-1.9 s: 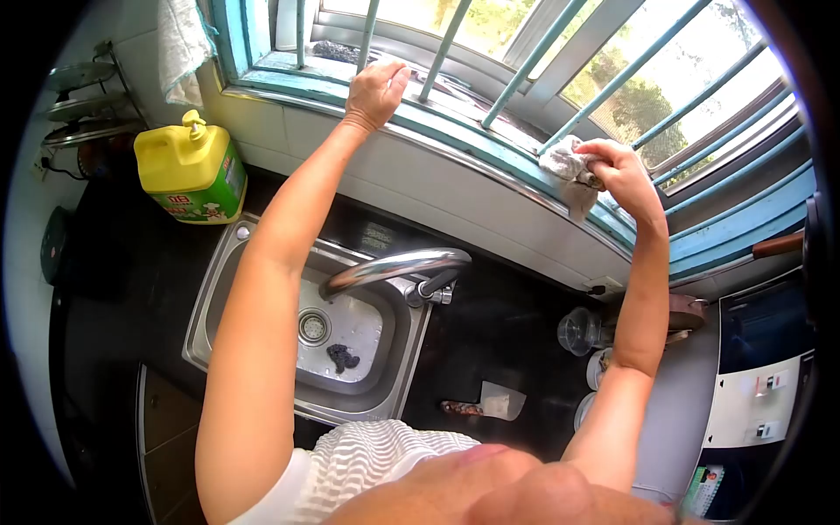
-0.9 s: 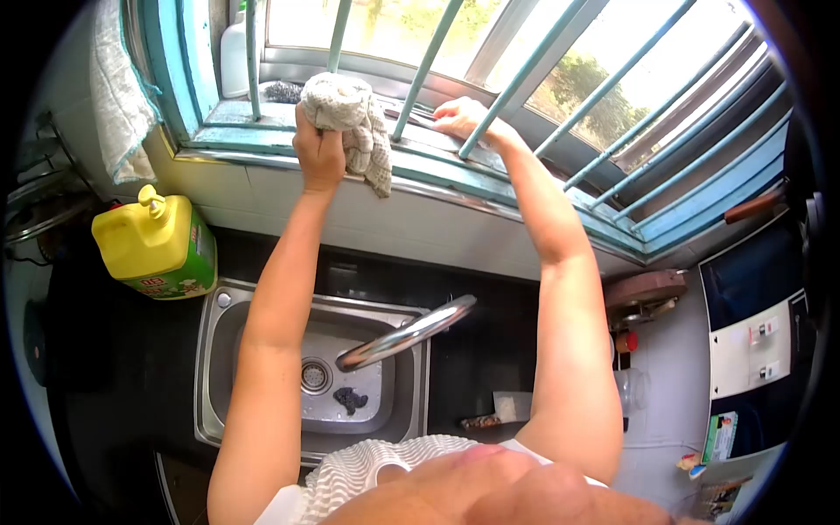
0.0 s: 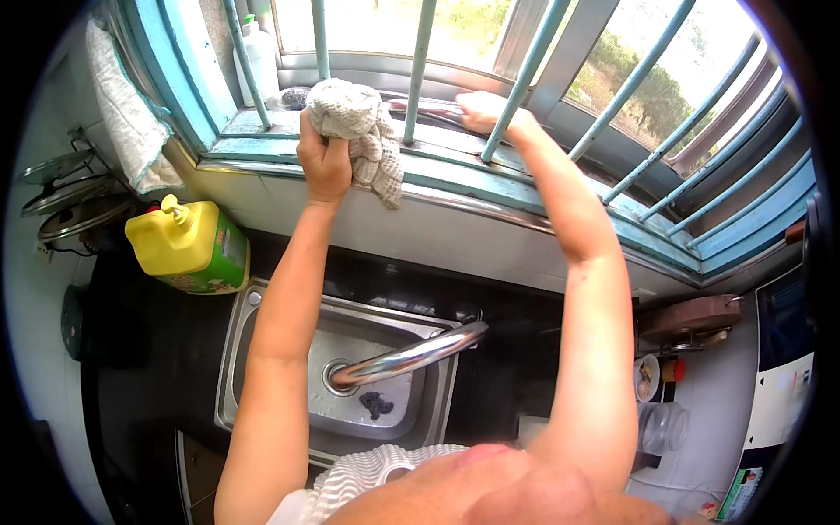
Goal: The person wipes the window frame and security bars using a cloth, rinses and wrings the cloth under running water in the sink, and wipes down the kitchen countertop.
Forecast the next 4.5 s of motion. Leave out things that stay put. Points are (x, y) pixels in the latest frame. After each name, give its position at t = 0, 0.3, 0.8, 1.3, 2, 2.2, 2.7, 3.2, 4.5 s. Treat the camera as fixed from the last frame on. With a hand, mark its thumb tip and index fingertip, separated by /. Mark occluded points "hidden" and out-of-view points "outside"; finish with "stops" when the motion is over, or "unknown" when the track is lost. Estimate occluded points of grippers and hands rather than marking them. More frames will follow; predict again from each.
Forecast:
grey-white cleaning cloth: (357, 129) (360, 129) (362, 128) (363, 131) (390, 115) (441, 69) (448, 107) (509, 104) (405, 95)
bunch of toothbrushes: (436, 109) (444, 104) (469, 114) (485, 123) (575, 159) stops
left hand: (341, 118)/(336, 109) (344, 117)/(336, 107) (345, 118)/(335, 109) (348, 118)/(337, 111) (379, 81)/(394, 63) (456, 63)/(457, 55) (429, 115)/(432, 112) (473, 119)/(493, 109) (403, 105)/(401, 97)
right hand: (467, 113)/(466, 115) (467, 126)/(473, 124) (510, 128)/(517, 124) (492, 127)/(491, 116) (527, 145)/(525, 129) (495, 172)/(502, 164) (504, 171)/(506, 162) stops

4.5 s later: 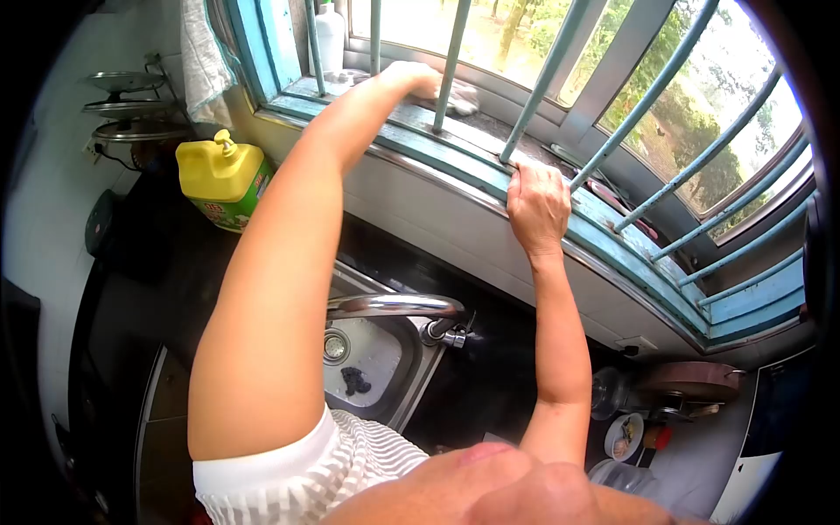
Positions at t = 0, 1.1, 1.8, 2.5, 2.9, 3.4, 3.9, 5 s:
grey-white cleaning cloth: (454, 97) (366, 72) (427, 92) (385, 86) (391, 85) (415, 63) (353, 69) (373, 95)
steel wool scrubber: (356, 77) (356, 77) (368, 67) (347, 13) (385, 33) (403, 87) (374, 91) (374, 91)
left hand: (446, 103)/(448, 97) (311, 71)/(328, 65) (355, 79)/(354, 75) (339, 28)/(339, 29) (376, 43)/(377, 44) (385, 73)/(408, 80) (382, 79)/(394, 80) (368, 51)/(372, 60)
right hand: (517, 177)/(521, 168) (420, 96)/(413, 90) (433, 99)/(450, 106) (408, 92)/(401, 90) (408, 99)/(417, 94) (434, 72)/(441, 75) (410, 78)/(408, 67) (405, 117)/(406, 108)

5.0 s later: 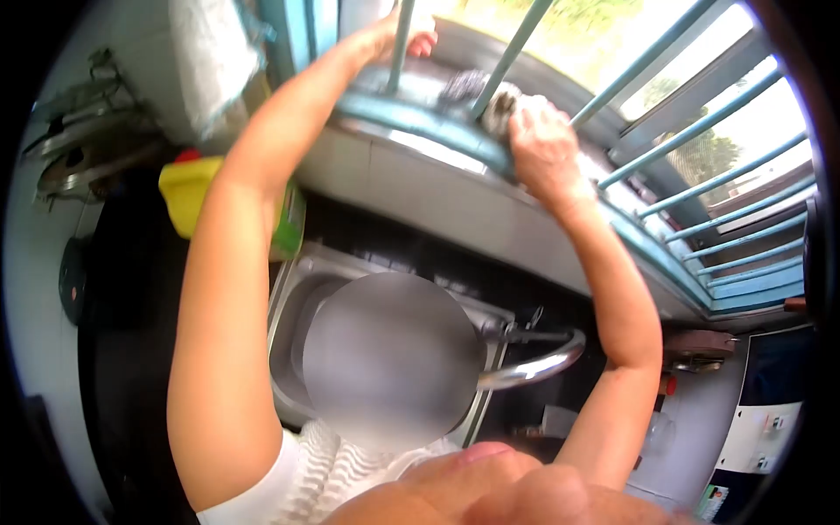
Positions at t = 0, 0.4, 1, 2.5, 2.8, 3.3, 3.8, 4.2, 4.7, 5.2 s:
grey-white cleaning cloth: (500, 110) (503, 111) (507, 112) (526, 117) (471, 92) (359, 31) (361, 20) (363, 11) outside outside
white bottle with green cap: outside outside outside (145, 174) (176, 326) (188, 334) (183, 307) (186, 300) stops
left hand: (434, 26)/(435, 37) (299, 234)/(313, 233) (360, 337)/(363, 317) (90, 159)/(95, 131) (150, 303)/(151, 303) (165, 318)/(166, 317) (171, 295)/(168, 292) (174, 290)/(169, 285) stops
right hand: (521, 135)/(521, 123) (523, 131)/(520, 111) (521, 131)/(521, 122) (556, 116)/(552, 108) (541, 53)/(522, 40) (368, 12)/(363, 18) (475, 88)/(483, 81) (379, 9)/(372, 3) outside outside

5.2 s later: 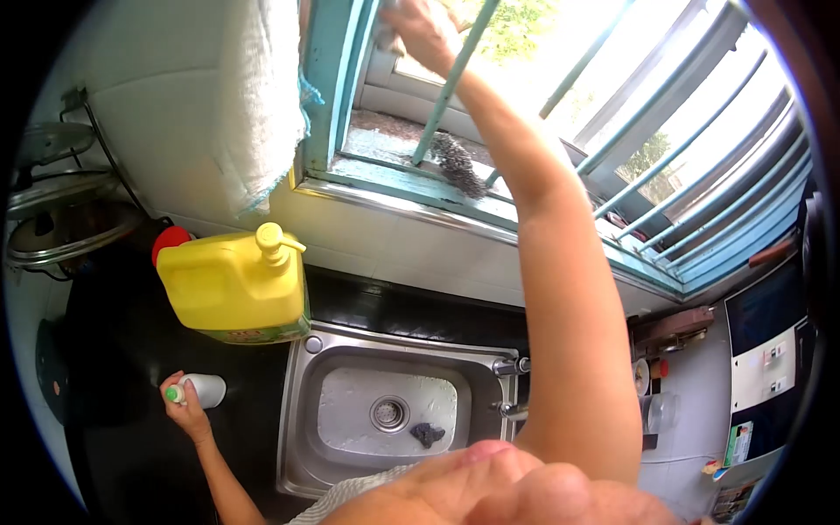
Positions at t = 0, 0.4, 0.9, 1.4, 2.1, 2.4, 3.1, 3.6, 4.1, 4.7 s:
grey-white cleaning cloth: (390, 29) (426, 67) (406, 47) (394, 70) (386, 87) (384, 92) (381, 100) (465, 294) (506, 216) (512, 214)
white bottle with green cap: (201, 391) (200, 380) (201, 381) (203, 387) (202, 387) (202, 389) (215, 370) (227, 375) (261, 254) (409, 60)
left hand: (186, 382)/(179, 377) (185, 375)/(177, 372) (185, 375)/(176, 372) (190, 384)/(181, 374) (190, 383)/(181, 372) (190, 385)/(180, 375) (205, 368)/(194, 360) (216, 372)/(208, 364) (252, 320)/(217, 240) (448, 38)/(430, 20)
right hand: (394, 32)/(390, 22) (452, 44)/(442, 44) outside outside (360, 49)/(357, 37) (350, 108)/(351, 100) (368, 134)/(371, 135) (491, 250)/(490, 252) (526, 221)/(531, 189) (525, 229)/(530, 195)

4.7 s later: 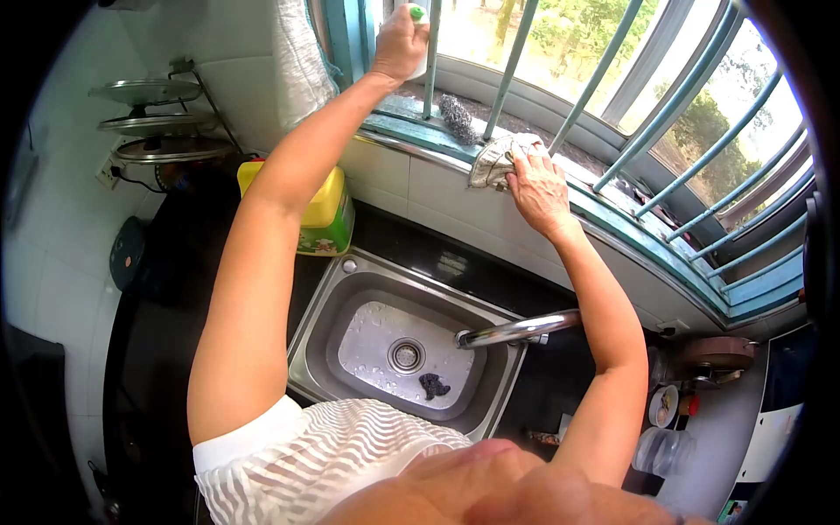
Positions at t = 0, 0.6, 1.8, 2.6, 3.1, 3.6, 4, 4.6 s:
grey-white cleaning cloth: (499, 160) (498, 159) (513, 171) (570, 220) (360, 128) (445, 106) (425, 89) (469, 142)
white bottle with green cap: (411, 42) (405, 65) (405, 55) stops
left hand: (430, 23)/(417, 12) (410, 18)/outside (469, 119)/(471, 100) (473, 153)/(464, 135) (430, 254)/(436, 237) (350, 325)/(353, 314) (380, 352)/(385, 344) (389, 294)/(397, 283)
right hand: (513, 175)/(517, 145) (512, 177)/(517, 145) (537, 178)/(537, 172) (594, 222)/(593, 208) (385, 129)/(382, 115) (462, 106)/(459, 106) (422, 82)/(419, 81) (468, 151)/(458, 139)

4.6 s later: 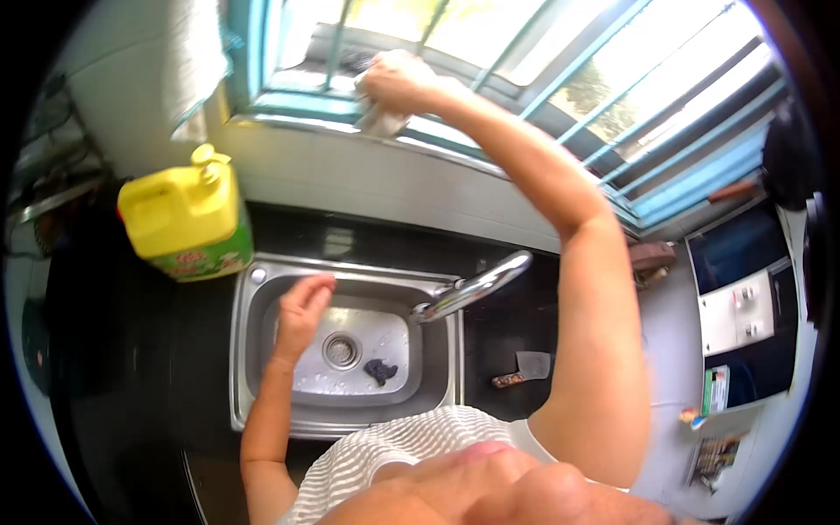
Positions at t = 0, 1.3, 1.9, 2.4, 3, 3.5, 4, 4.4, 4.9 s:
grey-white cleaning cloth: (381, 108) (423, 91) (385, 84) stops
bunch of toothbrushes: hidden (524, 123) (538, 124) (535, 124) (531, 115) (537, 122) (538, 131) (536, 119) (516, 99)
left hand: (329, 292)/(333, 277) (426, 108)/(420, 86) (393, 88)/(385, 83) (392, 93)/(379, 82) (392, 95)/(379, 83) stops
right hand: (382, 117)/(368, 107) (518, 116)/(509, 110) (533, 116)/(530, 117) (547, 138)/(543, 132) (534, 127)/(535, 124) (550, 134)/(548, 132) (544, 141)/(540, 133) (539, 121)/(533, 113) (531, 113)/(526, 106)

